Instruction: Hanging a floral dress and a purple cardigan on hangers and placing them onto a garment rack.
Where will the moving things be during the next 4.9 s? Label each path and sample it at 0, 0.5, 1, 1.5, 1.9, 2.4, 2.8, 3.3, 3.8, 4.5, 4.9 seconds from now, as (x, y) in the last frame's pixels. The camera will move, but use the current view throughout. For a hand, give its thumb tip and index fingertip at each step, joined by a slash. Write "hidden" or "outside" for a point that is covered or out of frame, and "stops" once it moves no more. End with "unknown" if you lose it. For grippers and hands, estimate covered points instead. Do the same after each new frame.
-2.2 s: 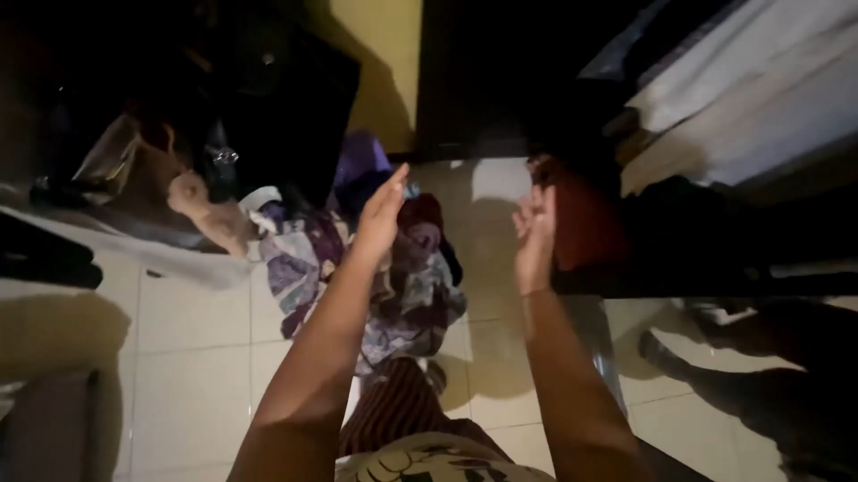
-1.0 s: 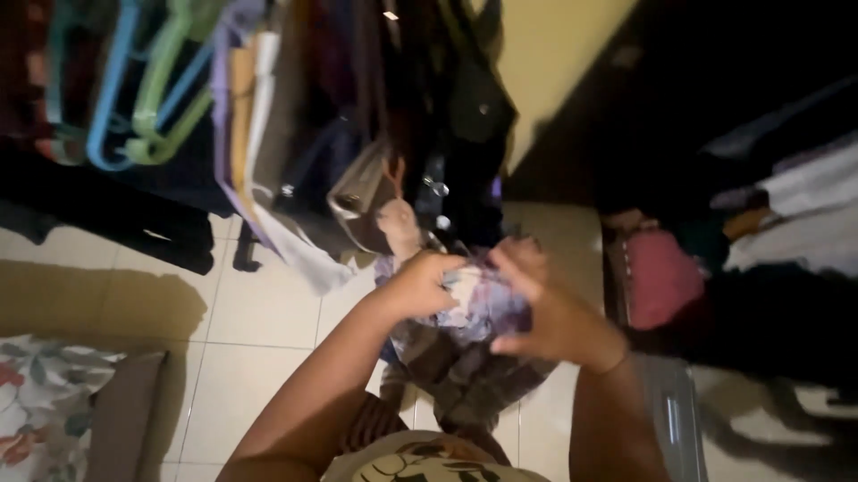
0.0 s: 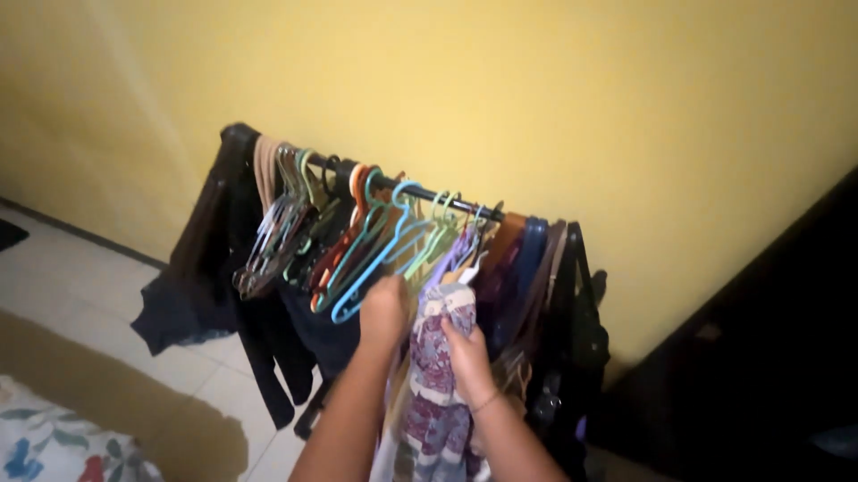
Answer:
maroon and beige floral dress: (436, 382) (458, 359) (631, 450) outside hidden hidden hidden hidden hidden hidden hidden
light green plastic hanger: (426, 254) (414, 278) (489, 444) outside outside hidden hidden hidden hidden hidden hidden
left hand: (401, 292)/(401, 290) (401, 366)/(397, 362) (532, 441)/(537, 414) outside outside unknown
right hand: (444, 320)/(440, 311) (474, 313)/(482, 298) (685, 403)/(685, 382) outside unknown

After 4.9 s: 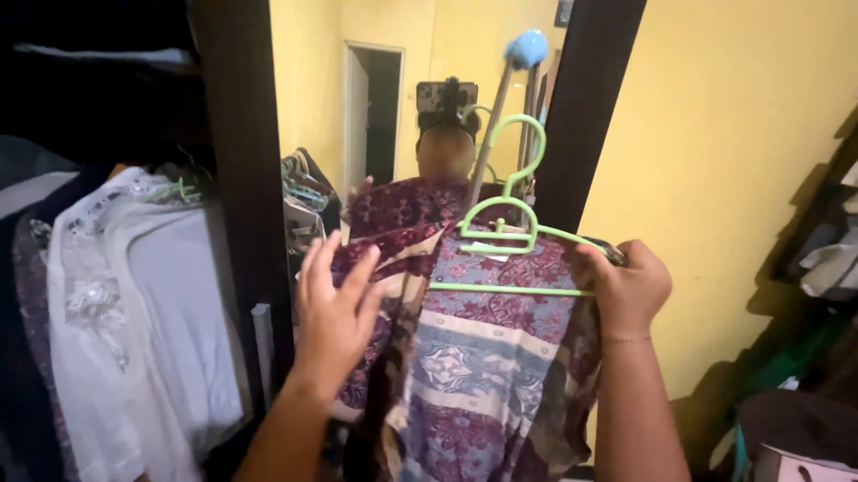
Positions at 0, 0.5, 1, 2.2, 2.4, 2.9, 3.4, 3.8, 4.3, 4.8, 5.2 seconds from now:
maroon and beige floral dress: (476, 361) (489, 305) (483, 301) (479, 300) (485, 302) (485, 309) (468, 320) (467, 343) (461, 321) (452, 316) (453, 320)
light green plastic hanger: (497, 241) (511, 148) (513, 150) (498, 149) stops
left hand: (380, 286)/(375, 251) (378, 151)/(382, 141) (382, 158)/(387, 147) (365, 169)/(357, 163) (390, 181)/(376, 163) (375, 178)/(371, 169) (306, 278)/(302, 256) (256, 394)/(261, 385) (348, 327)/(359, 309) (437, 259)/(444, 256) (463, 260)/(466, 253)
right hand: (580, 245)/(610, 265) (590, 154)/(625, 170) (590, 165)/(613, 170) (644, 209)/(631, 200) (633, 212)/(645, 203) (634, 199)/(651, 204) (620, 361)/(614, 352) (684, 422)/(706, 408) (623, 364)/(625, 340) (514, 252)/(506, 245) (480, 241)/(481, 235)

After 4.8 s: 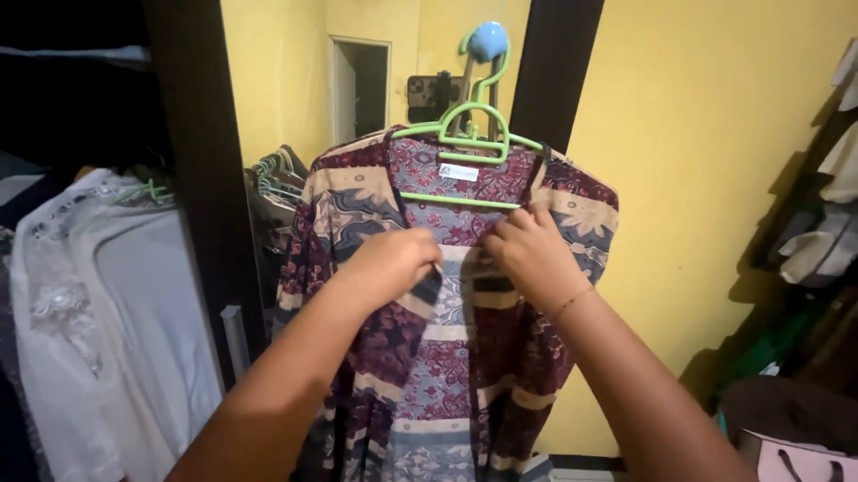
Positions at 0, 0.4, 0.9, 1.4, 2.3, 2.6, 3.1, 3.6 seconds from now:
left hand: (427, 264)/(434, 261) (454, 264)/(457, 257) (461, 249)/(461, 237) (456, 245)/(457, 237) (466, 247)/(464, 241) (461, 248)/(460, 244) (463, 245)/(450, 233) (455, 284)/(450, 259)
right hand: (505, 254)/(496, 246) (470, 244)/(471, 237) (474, 225)/(480, 240) (466, 256)/(474, 238) (470, 254)/(472, 220) (471, 254)/(475, 220) (481, 255)/(483, 247) (462, 294)/(474, 270)

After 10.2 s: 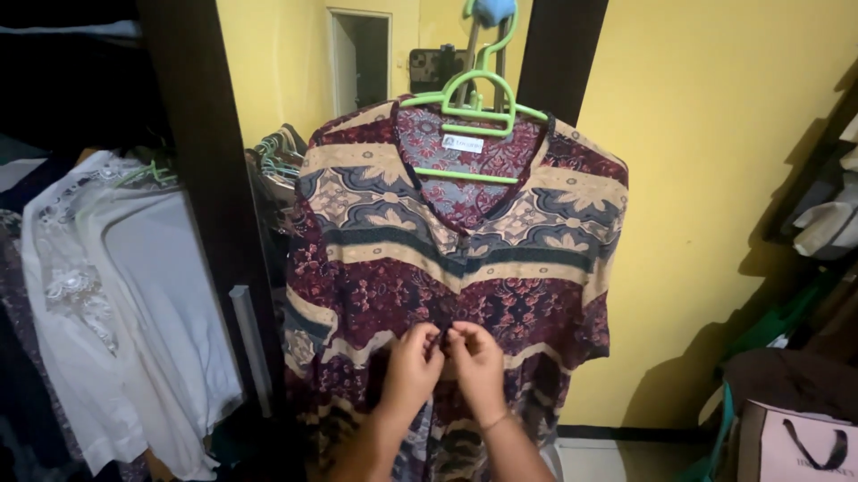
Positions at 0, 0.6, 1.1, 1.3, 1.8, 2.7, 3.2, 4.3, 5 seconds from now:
maroon and beige floral dress: (449, 301) (453, 299) (449, 300) (446, 300) (445, 305) (440, 288) (447, 285) (438, 280) (435, 282)
left hand: (440, 345)/(435, 328) (437, 363)/(431, 352) (433, 372)/(435, 366) (436, 370)/(437, 368) (434, 369)/(432, 370) (421, 368)/(419, 365) (418, 378)/(414, 372) (419, 401)/(419, 396) (413, 394)/(415, 396)
right hand: (453, 335)/(454, 325) (451, 363)/(456, 358) (451, 373)/(449, 368) (447, 370)/(445, 364) (444, 367)/(444, 369) (428, 371)/(430, 357) (432, 371)/(436, 360) (436, 400)/(432, 396) (436, 394)/(435, 397)

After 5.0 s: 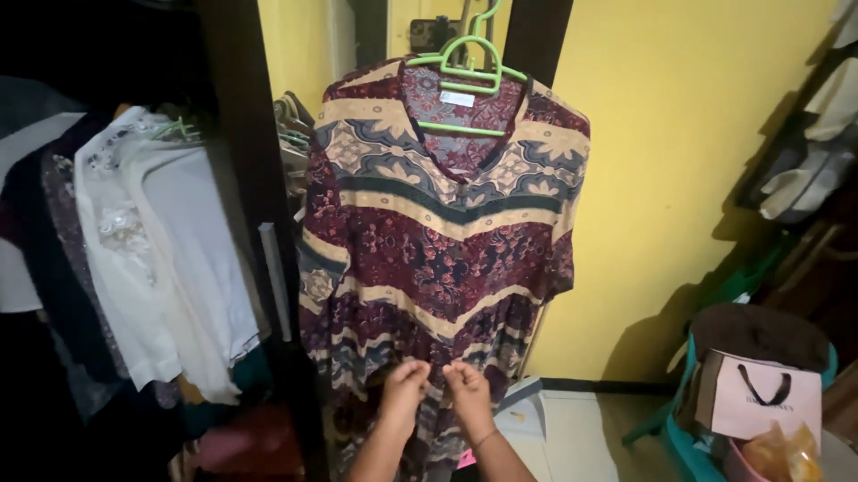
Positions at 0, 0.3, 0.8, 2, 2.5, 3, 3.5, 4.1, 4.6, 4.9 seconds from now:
maroon and beige floral dress: (445, 265) (443, 273) (442, 271) (432, 273) (440, 279) (435, 286) (431, 287) (434, 287) (443, 292) (446, 291)
left hand: (426, 368)/(428, 370) (431, 383)/(430, 374) (432, 379)/(433, 381) (423, 418)/(425, 416) (423, 430)/(420, 432) (429, 430)/(422, 425) (428, 436)/(422, 429) (426, 444)/(427, 437) (435, 436)/(434, 432) (438, 449)/(437, 443)
right hand: (447, 368)/(446, 371) (442, 375)/(443, 378) (444, 380)/(448, 386) (432, 405)/(436, 385) (433, 430)/(442, 426) (441, 441)/(445, 434) (439, 444)/(440, 434) (439, 448)/(439, 443) (446, 435)/(439, 438) (446, 441)/(442, 448)

